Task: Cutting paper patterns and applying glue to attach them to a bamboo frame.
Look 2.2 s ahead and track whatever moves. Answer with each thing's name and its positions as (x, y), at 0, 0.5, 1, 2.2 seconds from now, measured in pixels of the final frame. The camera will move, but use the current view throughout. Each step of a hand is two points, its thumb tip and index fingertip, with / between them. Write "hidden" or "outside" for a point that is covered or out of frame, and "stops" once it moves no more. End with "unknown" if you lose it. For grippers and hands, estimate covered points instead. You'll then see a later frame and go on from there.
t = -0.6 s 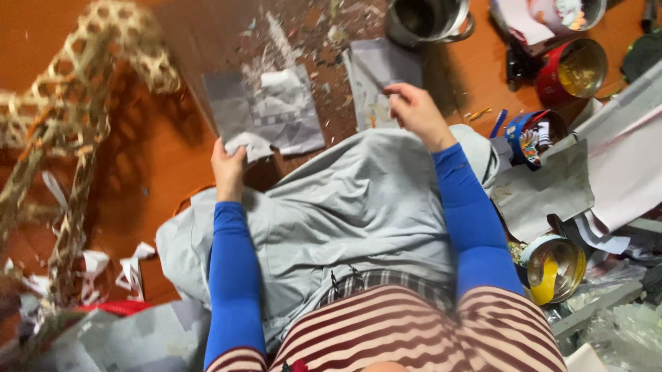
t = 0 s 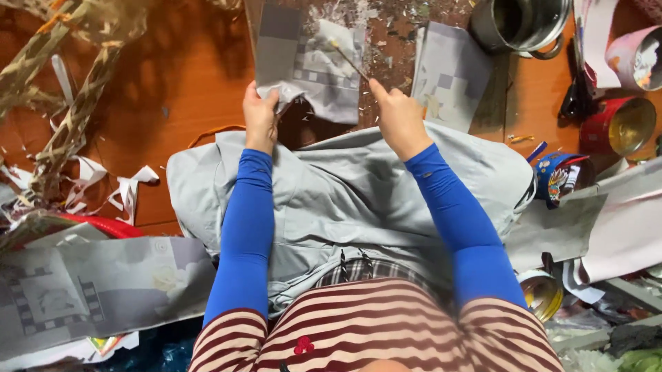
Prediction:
thin glue brush: (352, 62) (358, 70) (361, 98) (335, 48)
left hand: (279, 90)/(269, 73) (277, 95)/(272, 80) (275, 96)/(266, 83) (288, 105)/(281, 90)
right hand: (386, 109)/(372, 84) (381, 111)/(370, 93) (387, 143)/(380, 123) (357, 77)/(351, 61)

